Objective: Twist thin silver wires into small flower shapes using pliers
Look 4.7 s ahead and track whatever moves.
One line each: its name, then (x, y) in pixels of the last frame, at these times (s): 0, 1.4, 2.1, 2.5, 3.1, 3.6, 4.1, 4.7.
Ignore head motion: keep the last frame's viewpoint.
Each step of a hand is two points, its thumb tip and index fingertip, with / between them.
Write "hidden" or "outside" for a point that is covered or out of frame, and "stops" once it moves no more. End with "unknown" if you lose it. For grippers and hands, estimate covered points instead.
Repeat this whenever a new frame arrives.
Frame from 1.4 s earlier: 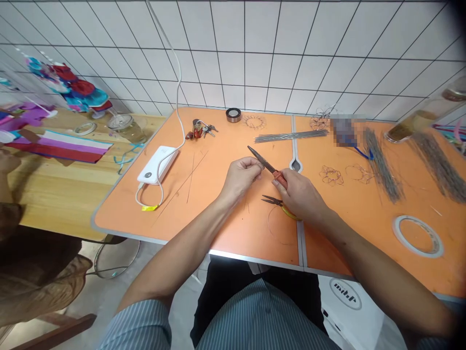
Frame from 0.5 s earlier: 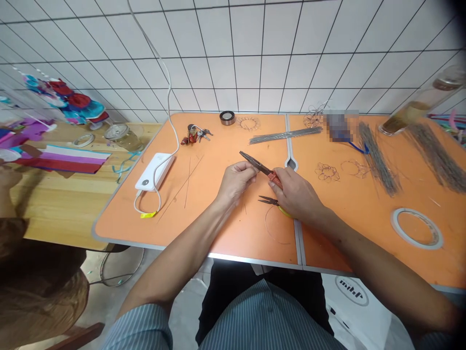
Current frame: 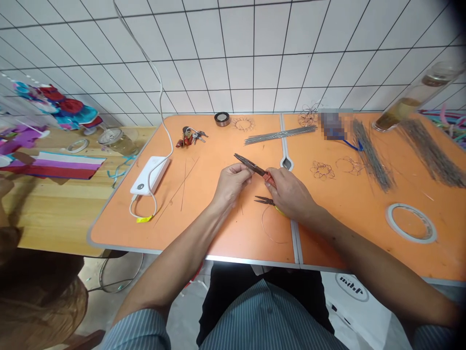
left hand: (256, 172)/(248, 179) (254, 171)/(248, 176) (253, 170)/(247, 174) (253, 170)/(251, 172) stops
right hand: (267, 180)/(266, 179) (258, 177)/(266, 182) (258, 173)/(266, 183) (259, 172)/(267, 184) (259, 172)/(267, 185) (259, 172)/(274, 185) stops

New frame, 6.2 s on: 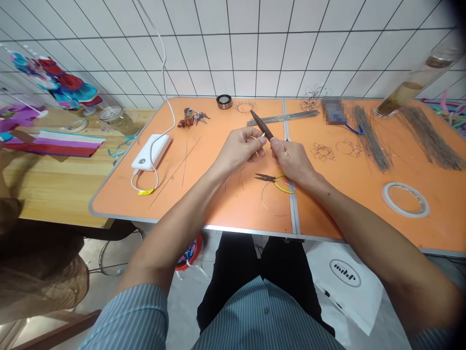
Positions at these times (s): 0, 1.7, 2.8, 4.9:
red-handled long-nose pliers: (271, 137) (288, 125) (239, 123) (264, 141)
small bunch of short silver wires: (265, 139) (232, 175) stops
right hand: (272, 136)/(276, 159) (286, 125)/(275, 146) (217, 126)/(229, 155) (263, 151)/(268, 158)

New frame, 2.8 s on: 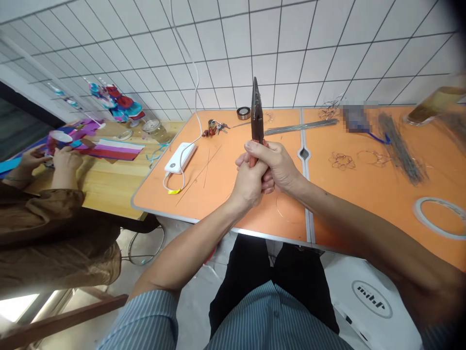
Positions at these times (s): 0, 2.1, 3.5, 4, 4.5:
red-handled long-nose pliers: (258, 136) (280, 150) (287, 153) (287, 156) (288, 158)
left hand: (280, 144)/(267, 160) (266, 143)/(264, 149) (259, 139)/(257, 143) (258, 141)/(256, 143) (259, 143)/(256, 146)
right hand: (239, 139)/(248, 163) (279, 159)/(284, 166) (292, 163)/(284, 161) (290, 159)/(284, 164) (290, 161)/(291, 168)

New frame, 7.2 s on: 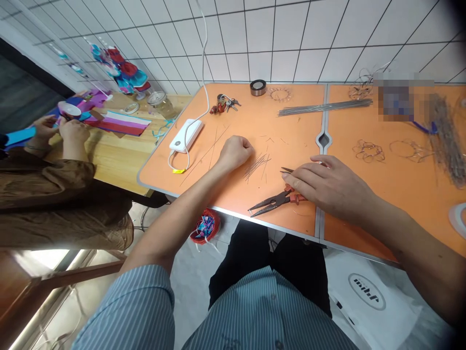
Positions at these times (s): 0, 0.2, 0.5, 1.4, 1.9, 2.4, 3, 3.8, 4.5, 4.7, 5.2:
red-handled long-nose pliers: (287, 196) (292, 192) (293, 194) (294, 194) (318, 166) (345, 143) (347, 141) (340, 142) (326, 152) (322, 154) (320, 157)
small bunch of short silver wires: (256, 166) (256, 166) (255, 159) (250, 141) stops
right hand: (300, 183)/(282, 181) (307, 182)/(287, 178) (305, 184)/(287, 180) (302, 186)/(288, 183) (328, 162)/(315, 157) (350, 141)/(341, 136) (355, 139)/(340, 134) (346, 141)/(339, 140) (338, 149)/(328, 150) (335, 156)/(325, 154) (321, 165)/(324, 157)

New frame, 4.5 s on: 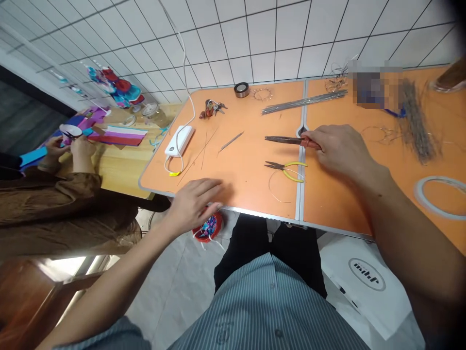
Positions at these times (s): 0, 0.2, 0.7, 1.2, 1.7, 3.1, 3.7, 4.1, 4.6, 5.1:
red-handled long-nose pliers: (301, 142) (299, 145) (299, 148) (297, 154) stops
thin curved silver wire: (271, 192) (271, 192) (274, 188) (282, 152) (292, 106) (288, 100) (281, 106) (283, 108) (286, 111) (291, 131)
left hand: (217, 203)/(220, 193) (224, 196)/(225, 192) (270, 174)/(268, 179) (276, 138)/(271, 141) (289, 137)/(284, 138) (284, 115)/(283, 122) (282, 116)/(278, 118) (283, 117)/(278, 120) (284, 119)/(279, 122) (284, 115)/(282, 123)
right hand: (311, 139)/(306, 141) (312, 146)/(304, 145) (301, 155)/(305, 148) (297, 160)/(299, 154) (300, 117)/(301, 113) (311, 118)/(313, 121) (442, 90)/(435, 90) (452, 115)/(450, 117) (451, 113)/(451, 114) (376, 86)/(375, 90)

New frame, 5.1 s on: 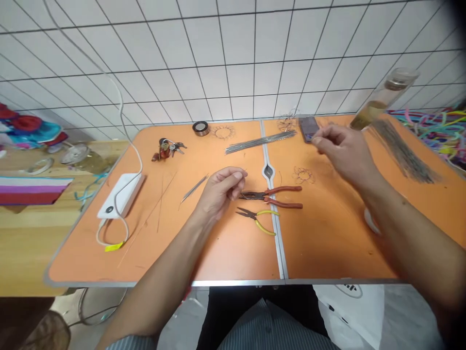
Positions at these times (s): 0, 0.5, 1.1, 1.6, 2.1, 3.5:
thin curved silver wire: (256, 193) (269, 218) (277, 208) (281, 212) (277, 212) (282, 206)
left hand: (247, 173)/(245, 176) (248, 174)/(245, 178) (246, 178)/(247, 184) (246, 176)/(246, 181) (245, 176)/(246, 182) (254, 176)/(249, 185)
right hand: (317, 140)/(318, 144) (252, 168)/(257, 171) (250, 174)/(255, 176) (250, 174)/(254, 174) (245, 177)/(251, 178) (252, 178)/(256, 181)

